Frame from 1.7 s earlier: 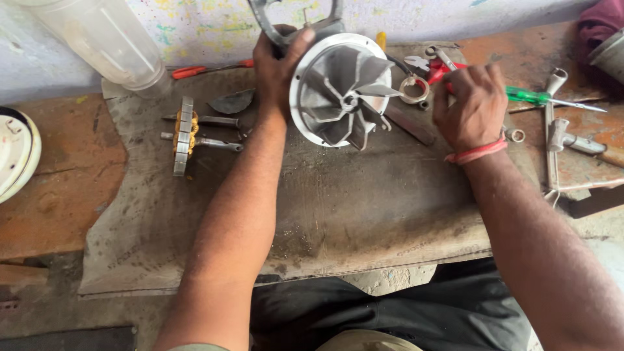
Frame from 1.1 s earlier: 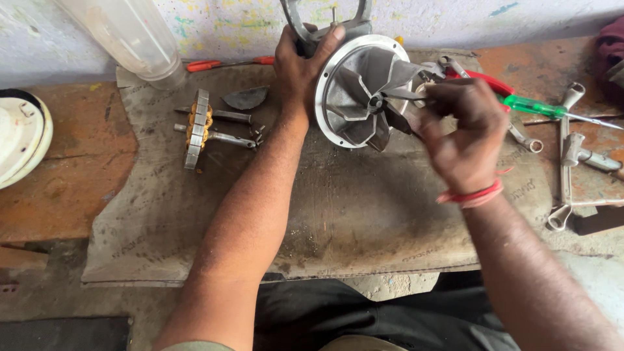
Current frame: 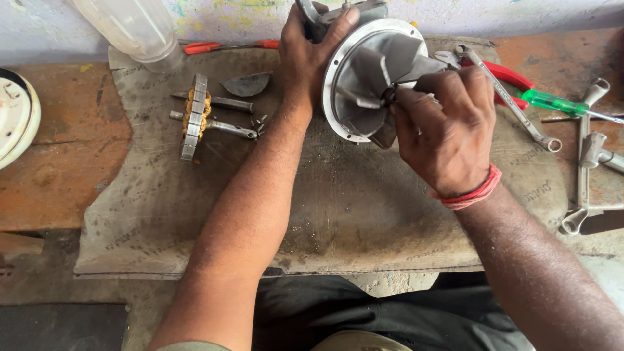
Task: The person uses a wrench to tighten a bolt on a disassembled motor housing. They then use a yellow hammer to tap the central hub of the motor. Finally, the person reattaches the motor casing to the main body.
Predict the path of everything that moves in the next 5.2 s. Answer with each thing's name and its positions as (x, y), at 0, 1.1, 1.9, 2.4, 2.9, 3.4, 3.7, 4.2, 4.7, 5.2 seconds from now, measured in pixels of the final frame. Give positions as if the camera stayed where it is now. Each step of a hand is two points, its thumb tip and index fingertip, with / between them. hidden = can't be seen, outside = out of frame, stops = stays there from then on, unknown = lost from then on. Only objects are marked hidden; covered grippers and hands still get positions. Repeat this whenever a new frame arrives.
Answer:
motor housing with fan impeller and handle: (373, 76) (389, 81) (387, 82) (387, 76) (386, 79) (390, 78) (388, 80) stops
long double-ended ring wrench: (584, 158) (584, 158) (584, 158) (584, 158) (584, 158) (584, 158) (584, 158) (593, 167) (610, 112) (549, 101)
green-handled screwdriver: (572, 108) (572, 108) (572, 108) (572, 108) (570, 107) (553, 87) (565, 95) stops
left hand: (352, 20)/(331, 9) (404, 84)/(387, 74) (397, 104)/(367, 66) (389, 91)/(363, 83) (382, 92)/(362, 86) (383, 92)/(364, 86) (382, 95)/(360, 90) (387, 95)/(354, 94) stops
right hand: (403, 105)/(401, 95) (410, 109)/(404, 93) (406, 101)/(397, 82) (402, 107)/(397, 81) (555, 127)/(568, 100) (515, 87)/(528, 70) (562, 100)/(580, 96) (564, 109)/(619, 93) (615, 32)/(611, 21) (506, 95)/(484, 97)

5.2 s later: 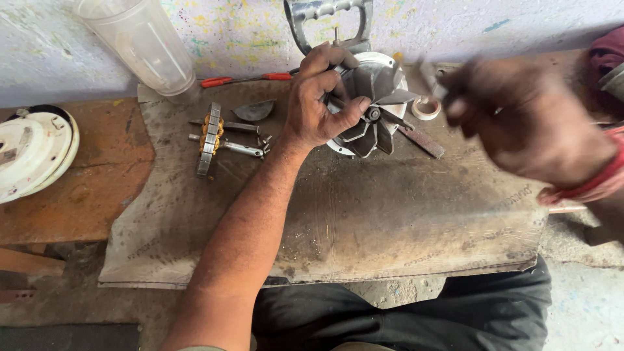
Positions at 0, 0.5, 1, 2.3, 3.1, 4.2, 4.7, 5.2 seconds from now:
motor housing with fan impeller and handle: (366, 96) (366, 96) (367, 96) (362, 94) (359, 95) (354, 95) (353, 99) (351, 93)
long double-ended ring wrench: (444, 86) (499, 93) (500, 62) (501, 55) (486, 48) (489, 108) (477, 119) (461, 141)
left hand: (365, 106)/(339, 106) (363, 105)/(339, 109) (361, 106)/(339, 106) (377, 154)/(348, 118) (356, 163)/(369, 67) (376, 155)/(343, 99) (374, 156)/(333, 112) (367, 148)/(321, 88)
right hand: (460, 99)/(444, 103) (419, 126)/(414, 122) (413, 111)/(425, 93) (413, 98)/(434, 81) (397, 106)/(423, 75) (397, 120)/(421, 117) (394, 125)/(420, 120) (390, 130)/(410, 134)

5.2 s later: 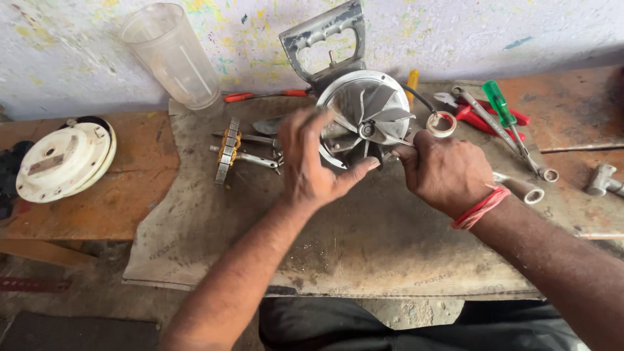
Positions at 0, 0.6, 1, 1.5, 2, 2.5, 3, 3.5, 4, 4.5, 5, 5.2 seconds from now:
long double-ended ring wrench: (456, 164) (462, 158) (465, 155) (464, 157) (463, 157) (475, 143) (483, 88) (454, 171) (480, 109) (477, 112) (483, 116) (481, 87)
left hand: (377, 164)/(331, 107) (385, 162)/(379, 102) (383, 171)/(377, 105) (383, 169)/(378, 106) (384, 171)/(378, 106) (383, 179)/(378, 106) (371, 172)/(356, 112) (375, 162)/(348, 130) (375, 183)/(349, 118) (382, 177)/(352, 97) (380, 197)/(341, 140) (373, 176)/(330, 109)
right hand: (402, 147)/(424, 151) (404, 149)/(428, 152) (406, 147)/(429, 143) (405, 149)/(427, 147) (405, 148)/(428, 150) (409, 144)/(432, 130) (417, 123)/(434, 97) (397, 157)/(419, 153) (412, 134)/(436, 118) (409, 132)/(431, 117) (411, 140)/(435, 129) (415, 130)/(440, 112)

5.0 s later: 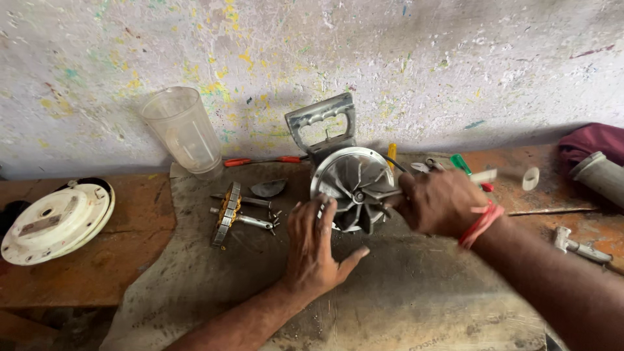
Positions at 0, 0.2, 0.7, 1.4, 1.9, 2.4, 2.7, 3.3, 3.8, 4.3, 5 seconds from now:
long double-ended ring wrench: (449, 183) (445, 160) (447, 186) (444, 187) (410, 115) (439, 149) (440, 204) (412, 241) (455, 193) (435, 140) (449, 188)
left hand: (366, 253)/(331, 201) (360, 234)/(324, 177) (375, 235)/(349, 177) (348, 196)/(319, 151) (355, 178)/(358, 151) (354, 174)/(348, 166) (351, 174)/(344, 171) (349, 180)/(340, 177) (352, 182)/(343, 179) (349, 183)/(350, 150) (350, 184)/(357, 158)
right hand: (391, 201)/(411, 192) (394, 193)/(414, 178) (385, 199)/(411, 192) (384, 201)/(412, 197) (368, 185)/(386, 153) (377, 185)/(402, 179) (381, 202)/(411, 209) (385, 221)/(393, 239) (397, 205)/(418, 206) (384, 186)/(408, 174) (390, 196)/(406, 198)

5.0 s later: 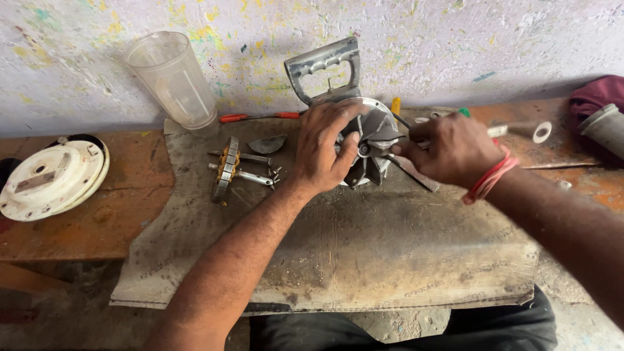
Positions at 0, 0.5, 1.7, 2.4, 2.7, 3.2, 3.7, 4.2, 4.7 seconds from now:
motor housing with fan impeller and handle: (358, 134) (362, 131) (360, 131) (366, 130) (361, 131) (366, 129) (357, 123) (349, 104) (350, 102)
long double-ended ring wrench: (458, 137) (394, 215) (462, 114) (404, 211) (466, 166) (476, 172) stops
left hand: (355, 135)/(362, 107) (352, 136)/(355, 106) (347, 142)/(348, 114) (349, 151)/(344, 131) (352, 153)/(343, 135) (356, 152)/(348, 132) (345, 138)/(315, 95) (352, 109)/(322, 74) (351, 107)/(350, 78)
right hand: (395, 149)/(411, 152) (381, 172)/(374, 201) (397, 138)/(421, 141) (394, 179)/(385, 197) (443, 150)/(445, 157) (425, 134)/(411, 124) (406, 112)/(387, 114) (390, 94)/(371, 94) (363, 125)/(370, 112)

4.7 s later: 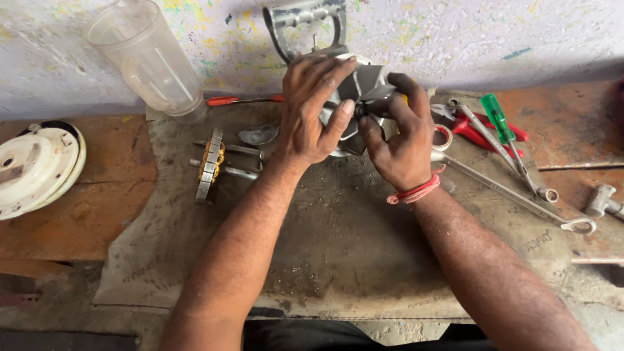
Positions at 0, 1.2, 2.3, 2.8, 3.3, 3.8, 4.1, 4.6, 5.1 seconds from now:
motor housing with fan impeller and handle: (351, 95) (344, 93) (345, 95) (343, 96) (342, 96) stops
long double-ended ring wrench: (509, 192) (509, 192) (509, 192) (509, 192) (509, 192) (509, 192) (508, 192) (477, 126) (435, 57)
left hand: (352, 103)/(351, 63) (343, 107)/(335, 70) (341, 110)/(332, 73) (342, 109)/(333, 71) (347, 115)/(335, 73) (346, 112)/(333, 73) (348, 114)/(338, 77) (342, 113)/(332, 80) (341, 110)/(333, 78)
right hand: (366, 122)/(375, 106) (359, 117)/(364, 104) (358, 120)/(360, 106) (355, 119)/(357, 107) (355, 121)/(357, 107) (427, 123)/(440, 109) (454, 161)/(464, 159) (419, 116)/(409, 114) (393, 100)/(392, 99)

